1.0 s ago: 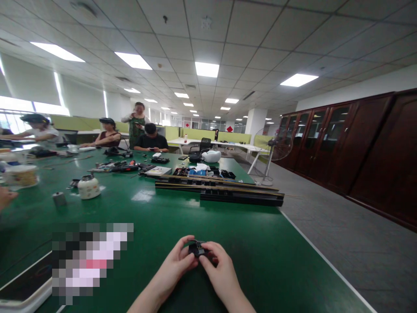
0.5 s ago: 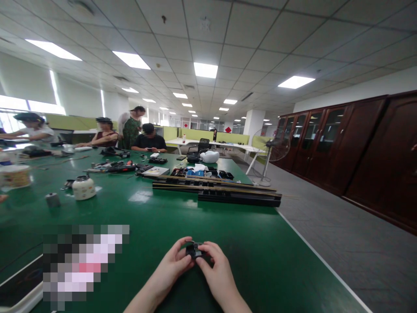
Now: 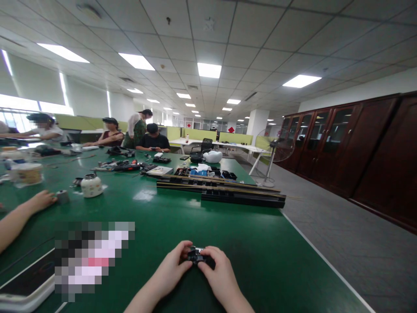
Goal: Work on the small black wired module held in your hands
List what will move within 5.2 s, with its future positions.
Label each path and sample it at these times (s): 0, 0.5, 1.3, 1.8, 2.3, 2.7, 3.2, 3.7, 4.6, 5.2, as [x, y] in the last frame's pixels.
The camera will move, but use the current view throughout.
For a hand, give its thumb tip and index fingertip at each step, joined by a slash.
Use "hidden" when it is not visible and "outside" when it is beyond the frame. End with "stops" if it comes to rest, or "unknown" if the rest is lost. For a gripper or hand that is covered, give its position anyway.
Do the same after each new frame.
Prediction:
small silver USB connector: [199, 258] [198, 262] [198, 262] [199, 261] [199, 261] [207, 250] [227, 237] [233, 234] [201, 251] [198, 261]
right hand: [203, 263]/[199, 255] [202, 268]/[198, 258] [202, 268]/[197, 258] [202, 268]/[197, 258] [201, 266]/[197, 258] [209, 253]/[206, 245] [227, 238]/[227, 233] [233, 236]/[233, 229] [203, 258]/[201, 246] [200, 267]/[195, 259]

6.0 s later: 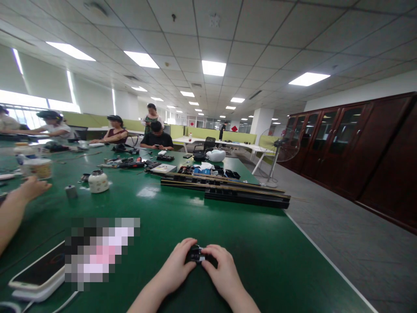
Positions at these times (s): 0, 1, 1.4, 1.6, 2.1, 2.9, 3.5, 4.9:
small silver USB connector: [202, 258] [202, 258] [202, 259] [202, 258] [203, 258] [203, 259] [202, 259] [220, 240]
right hand: [205, 262]/[200, 253] [204, 263]/[201, 253] [205, 264]/[201, 253] [205, 265]/[201, 254] [205, 264]/[201, 255] [205, 265]/[201, 256] [205, 265]/[201, 257] [222, 244]/[219, 236]

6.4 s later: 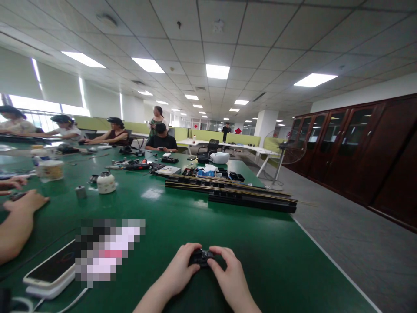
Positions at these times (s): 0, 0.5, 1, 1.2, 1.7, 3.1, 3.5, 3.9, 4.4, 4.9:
small black wired module: [201, 257] [202, 259] [203, 257] [204, 254] [204, 252] [204, 255] [206, 253] [205, 248] [203, 252] [201, 254]
small silver USB connector: [209, 253] [206, 262] [205, 259] [206, 258] [206, 256] [205, 256] [207, 255] [207, 251] [204, 255] [203, 257]
left hand: [195, 268]/[202, 250] [197, 267]/[203, 250] [196, 265]/[203, 246] [198, 263]/[203, 241] [201, 260]/[202, 239] [204, 268]/[202, 241] [202, 264]/[203, 239] [196, 242]/[202, 242] [193, 237]/[205, 239] [196, 238]/[205, 241]
right hand: [211, 259]/[209, 251] [209, 267]/[203, 258] [212, 267]/[205, 252] [213, 266]/[208, 249] [212, 263]/[210, 246] [211, 264]/[211, 245] [213, 262]/[212, 245] [214, 258]/[214, 242] [211, 263]/[209, 247] [208, 268]/[204, 253]

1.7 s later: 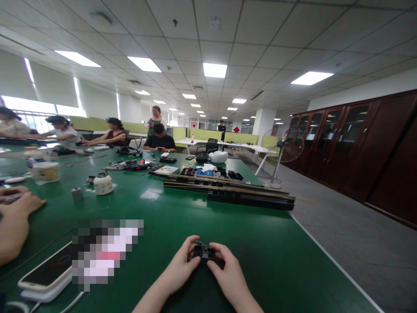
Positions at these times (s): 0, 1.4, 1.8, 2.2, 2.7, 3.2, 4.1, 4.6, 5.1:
small silver USB connector: [205, 255] [204, 255] [206, 254] [206, 250] [203, 254] [202, 256] [204, 258] [222, 244] [240, 237]
left hand: [200, 259]/[201, 238] [203, 267]/[201, 240] [201, 263]/[202, 238] [195, 241]/[201, 241] [191, 236]/[203, 238] stops
right hand: [211, 262]/[209, 245] [210, 263]/[210, 244] [212, 261]/[211, 244] [213, 257]/[213, 240] [210, 262]/[208, 246] [206, 267]/[203, 252] [207, 265]/[203, 256] [222, 248]/[222, 239] [240, 238]/[241, 231]

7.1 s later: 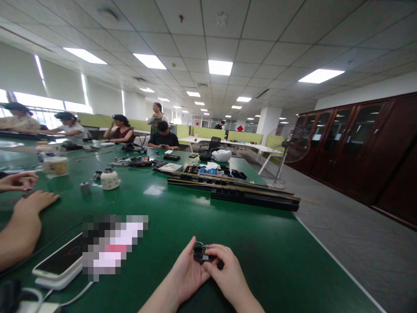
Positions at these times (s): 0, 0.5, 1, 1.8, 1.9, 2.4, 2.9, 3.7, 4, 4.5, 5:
small silver USB connector: [205, 257] [207, 259] [208, 256] [209, 257] [209, 257] [210, 256] [210, 256] [218, 247] [231, 240] [246, 234] [247, 234]
left hand: [199, 237]/[210, 246] [204, 252]/[205, 242] [203, 259]/[206, 243] [197, 263]/[203, 240] [197, 263]/[203, 242] [198, 262]/[202, 240] [200, 261]/[203, 243] [199, 263]/[205, 248] stops
right hand: [208, 264]/[204, 254] [212, 265]/[207, 254] [214, 263]/[208, 250] [212, 263]/[208, 254] [213, 263]/[209, 253] [213, 261]/[210, 253] [214, 261]/[209, 253] [222, 252]/[218, 243] [233, 243]/[232, 234] [246, 237]/[245, 229] [247, 237]/[246, 229]

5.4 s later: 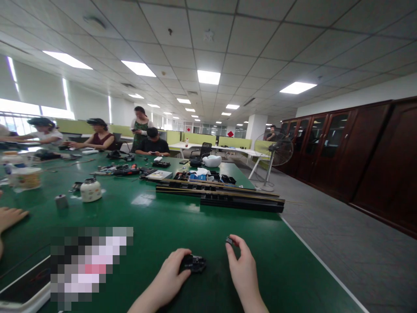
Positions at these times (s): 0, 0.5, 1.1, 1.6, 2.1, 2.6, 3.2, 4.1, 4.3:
small silver USB connector: [229, 240] [213, 255] [197, 266] [197, 268] [198, 264] [198, 263] stops
left hand: [186, 272]/[192, 255] [186, 273]/[193, 255] [186, 272]/[192, 255] [186, 273]/[192, 255] [187, 270]/[194, 250] [189, 272]/[195, 254] [190, 267]/[194, 248] [193, 269]/[195, 250] [194, 267]/[195, 248]
right hand: [229, 243]/[229, 237] [213, 260]/[210, 252] [199, 274]/[194, 266] [198, 275]/[194, 266] [205, 273]/[200, 254] [205, 269]/[200, 253] [204, 265]/[202, 250] [202, 263]/[201, 251] [201, 267]/[198, 254]

